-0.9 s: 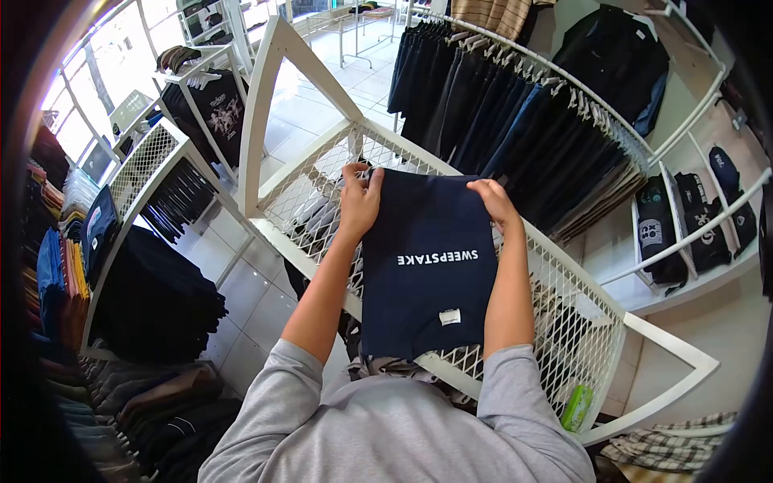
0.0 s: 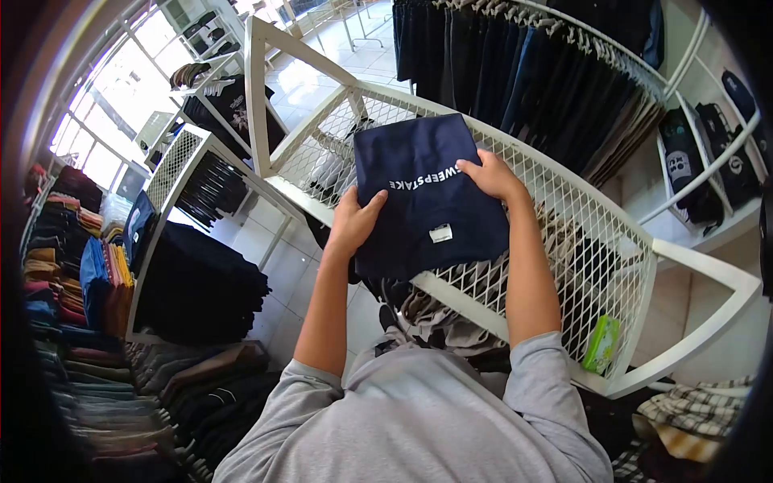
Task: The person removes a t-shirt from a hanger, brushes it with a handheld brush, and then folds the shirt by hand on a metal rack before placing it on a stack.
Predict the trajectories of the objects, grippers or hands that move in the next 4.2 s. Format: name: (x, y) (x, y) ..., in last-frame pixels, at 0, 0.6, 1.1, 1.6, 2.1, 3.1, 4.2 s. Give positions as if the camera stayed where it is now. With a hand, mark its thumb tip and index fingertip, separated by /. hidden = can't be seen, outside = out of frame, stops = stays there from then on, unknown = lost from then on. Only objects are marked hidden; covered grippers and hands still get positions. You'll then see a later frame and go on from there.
navy SWEEPSTAKE t-shirt: (428, 197) (290, 252) (166, 302) (136, 263) (140, 230) (147, 228) (134, 227)
left hand: (382, 191)/(372, 194) (239, 240)/(250, 231) (137, 317)/(147, 307) (119, 278)/(122, 274) (123, 246)/(131, 246) (131, 242)/(127, 248) (125, 258)/(122, 256)
right hand: (457, 168)/(472, 159) (302, 206)/(310, 194) (156, 266)/(159, 250) (128, 230)/(130, 220) (140, 205)/(152, 199) (145, 203)/(154, 197) (147, 209)/(149, 200)

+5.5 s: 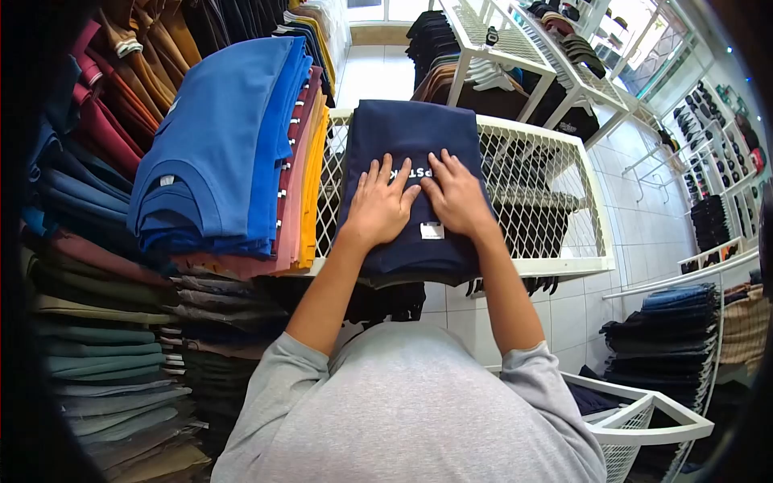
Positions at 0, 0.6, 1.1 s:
left hand: (414, 189)/(406, 160) (406, 123)/(394, 104) (393, 122)/(366, 104)
right hand: (428, 178)/(436, 155) (425, 127)/(437, 108) (435, 123)/(457, 109)

